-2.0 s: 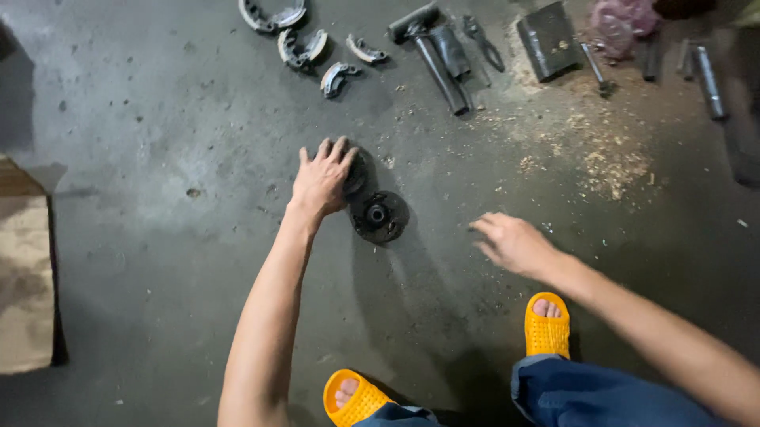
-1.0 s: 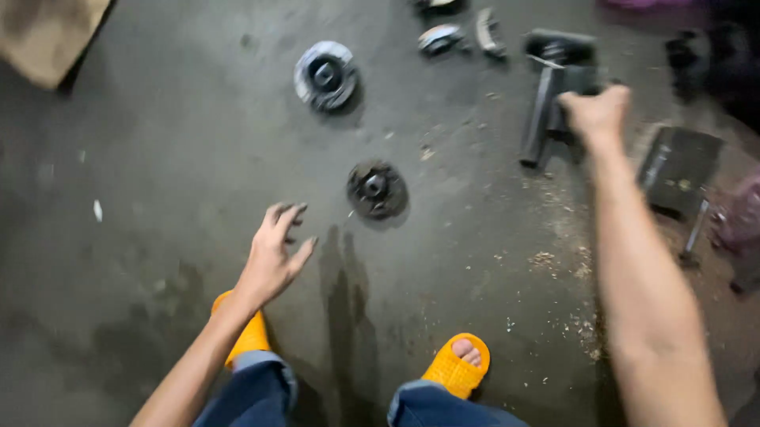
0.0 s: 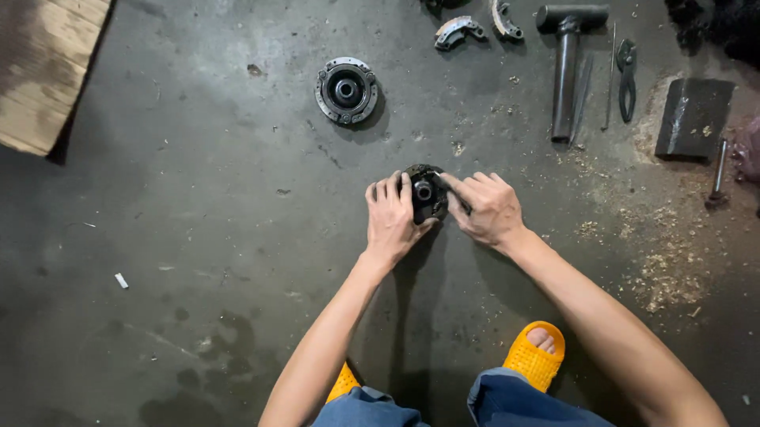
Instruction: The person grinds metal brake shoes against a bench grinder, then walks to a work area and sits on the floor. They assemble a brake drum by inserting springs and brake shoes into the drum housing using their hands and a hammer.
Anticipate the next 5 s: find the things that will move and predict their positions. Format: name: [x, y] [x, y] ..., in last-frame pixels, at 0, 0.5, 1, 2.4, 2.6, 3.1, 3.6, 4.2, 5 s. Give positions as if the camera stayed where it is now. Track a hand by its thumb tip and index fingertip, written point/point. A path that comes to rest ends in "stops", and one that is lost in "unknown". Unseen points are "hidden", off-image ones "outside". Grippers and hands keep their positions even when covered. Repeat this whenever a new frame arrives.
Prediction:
dark round hub plate: [423, 193] [423, 193] [423, 191] [446, 191] [446, 191] [426, 190] [425, 190] [428, 190] [432, 186]
black-handled pick tool: [454, 196] [437, 184] [498, 165] [507, 193] [504, 191] [465, 188] [451, 183] [510, 167] hidden
left hand: [432, 223]/[407, 175] [431, 224]/[407, 176] [421, 175]/[419, 167] [403, 148]/[409, 129] [430, 219]/[442, 154] [425, 220]/[406, 164] [425, 221]/[407, 165] [431, 220]/[408, 167] [434, 165]/[429, 167]
right hand: [450, 194]/[444, 177] [441, 187]/[432, 176] [453, 186]/[437, 170] [493, 196]/[490, 191] [490, 195]/[490, 189] [463, 191]/[458, 179] [449, 184]/[443, 174] [451, 183]/[445, 172] [459, 184]/[452, 177]

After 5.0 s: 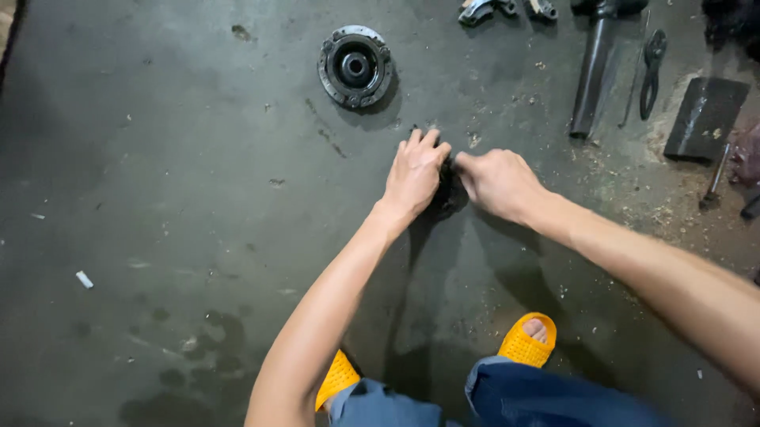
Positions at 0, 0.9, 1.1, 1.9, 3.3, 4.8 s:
black-handled pick tool: hidden [491, 221] [501, 214] [470, 185] [485, 218] [553, 196]
metal hammer: [596, 57] [596, 57] [596, 57] [596, 57] [596, 57] [523, 201]
left hand: [446, 160]/[440, 161] [402, 141]/[407, 127] [405, 151]/[413, 125] [424, 220]/[415, 160] [438, 154]/[441, 158] [437, 224]/[428, 159]
right hand: [471, 180]/[463, 172] [483, 214]/[477, 214] [493, 209]/[487, 204] [470, 191]/[464, 179] [462, 171]/[463, 170] [511, 227]/[520, 196]

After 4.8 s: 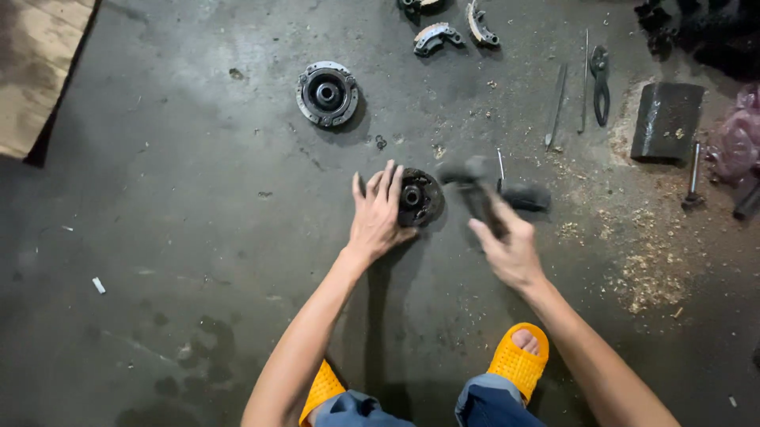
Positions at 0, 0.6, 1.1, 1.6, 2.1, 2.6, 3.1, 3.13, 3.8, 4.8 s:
dark round hub plate: [412, 197] [403, 190] [405, 191] [404, 192] [393, 194] stops
metal hammer: [474, 190] [427, 204] [428, 191] [420, 197] [524, 97] [526, 118] [526, 118] [526, 118] [526, 118] [514, 105]
left hand: [416, 230]/[399, 166] [421, 219]/[393, 153] [422, 219]/[393, 156] [421, 222]/[394, 160] [393, 221]/[364, 164] [350, 211]/[346, 201] [364, 200]/[359, 203] [363, 201]/[359, 204] [364, 156]/[366, 150] [404, 231]/[374, 173]
right hand: [470, 218]/[475, 189] [439, 234]/[435, 198] [442, 229]/[440, 193] [438, 230]/[435, 194] [524, 133]/[530, 101] [401, 169]/[405, 163] [423, 210]/[431, 209] [420, 211]/[429, 211] [400, 136]/[401, 133] [510, 142]/[523, 126]

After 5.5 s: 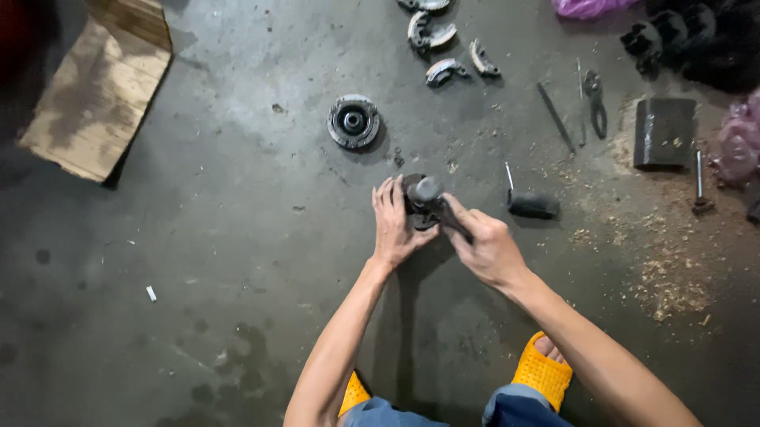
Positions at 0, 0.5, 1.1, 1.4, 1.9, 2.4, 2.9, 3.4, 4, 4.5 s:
dark round hub plate: [418, 204] [422, 209] [419, 211] [419, 205] [419, 200] [429, 233] [431, 230] [427, 206] [427, 199] [423, 197]
dark ring of worn brake shoes: hidden hidden hidden hidden hidden [346, 201] [328, 200] stops
metal hammer: [437, 205] [438, 204] [438, 203] [438, 199] [434, 206] [505, 144] [522, 131] stops
left hand: [437, 230]/[402, 176] [436, 233]/[405, 178] [434, 232]/[403, 181] [434, 231]/[402, 182] [436, 228]/[402, 176] [367, 225]/[327, 180] [431, 248]/[425, 226] [425, 211]/[425, 199] [421, 208]/[429, 193] [419, 204]/[422, 192]
right hand: [451, 232]/[446, 200] [454, 231]/[449, 202] [454, 231]/[448, 200] [453, 233]/[448, 200] [449, 238]/[445, 208] [515, 177]/[517, 147] [445, 232]/[446, 224] [443, 237]/[434, 225] [441, 231]/[441, 210] [443, 230]/[438, 220]

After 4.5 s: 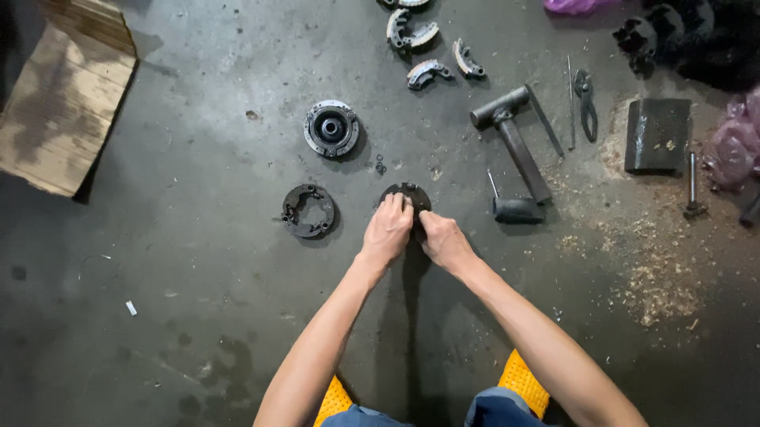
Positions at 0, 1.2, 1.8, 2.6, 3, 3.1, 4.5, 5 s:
dark round hub plate: [406, 206] [398, 197] [393, 191] [394, 189] [396, 194] [395, 193] [399, 206] [401, 203]
curved silver brake shoe: [397, 30] [397, 30] [397, 30] [397, 30] [394, 35] [420, 25] [428, 223] [424, 225]
left hand: [404, 212]/[406, 199] [396, 206]/[399, 192] [401, 211]/[399, 191] [401, 211]/[401, 197] [400, 213]/[399, 196] [400, 211]/[400, 193] [397, 218]/[389, 201] [411, 216]/[396, 204]
right hand: [429, 237]/[424, 227] [422, 214]/[424, 202] [465, 70]/[463, 63] [430, 13]/outside [397, 40]/[401, 14] [403, 55]/[406, 17] [432, 237]/[424, 209] [426, 242]/[426, 210]

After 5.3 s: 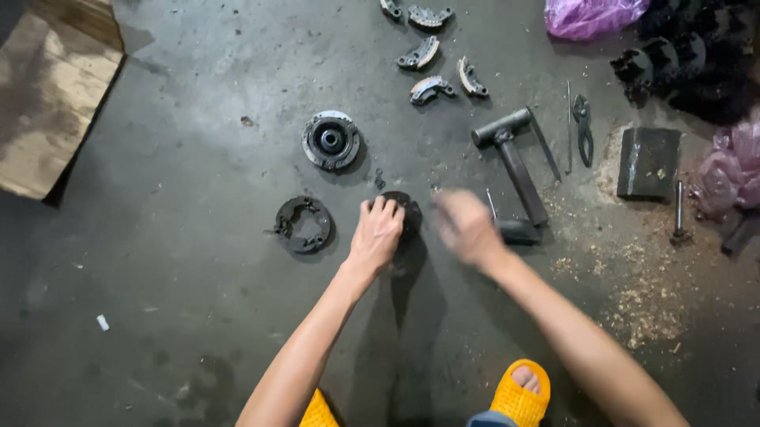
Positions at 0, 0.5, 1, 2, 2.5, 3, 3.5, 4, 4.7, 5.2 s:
dark round hub plate: [397, 213] [395, 212] [387, 215] [383, 218] [381, 216] [383, 216] [386, 222] [379, 238] [390, 231] [391, 232]
curved silver brake shoe: [412, 242] [399, 246] [386, 250] [340, 250] [342, 249] [343, 248] [336, 235] [337, 237] [351, 219] [351, 217]
curved silver brake shoe: [470, 78] [468, 69] [457, 214] [415, 248] [412, 245] [415, 245] [409, 259] [383, 286] [380, 286] hidden
curved silver brake shoe: [389, 8] [389, 8] [389, 8] [389, 8] [389, 8] [395, 3] [468, 206] [405, 231] [423, 232] [423, 231]
left hand: [401, 224]/[398, 211] [392, 227]/[395, 207] [388, 230]/[387, 211] [387, 229]/[379, 218] [380, 234]/[378, 214] [384, 228]/[380, 213] [378, 233]/[384, 215] [379, 243]/[388, 232] [389, 238]/[400, 230] [389, 238]/[399, 230]
right hand: [440, 220]/[436, 196] [469, 85]/[479, 74] [452, 231]/[457, 209] [420, 223]/[421, 197] [397, 10]/outside [399, 14]/outside [455, 223]/[462, 203] [406, 248]/[396, 225] [427, 245]/[416, 219] [418, 223]/[413, 204]

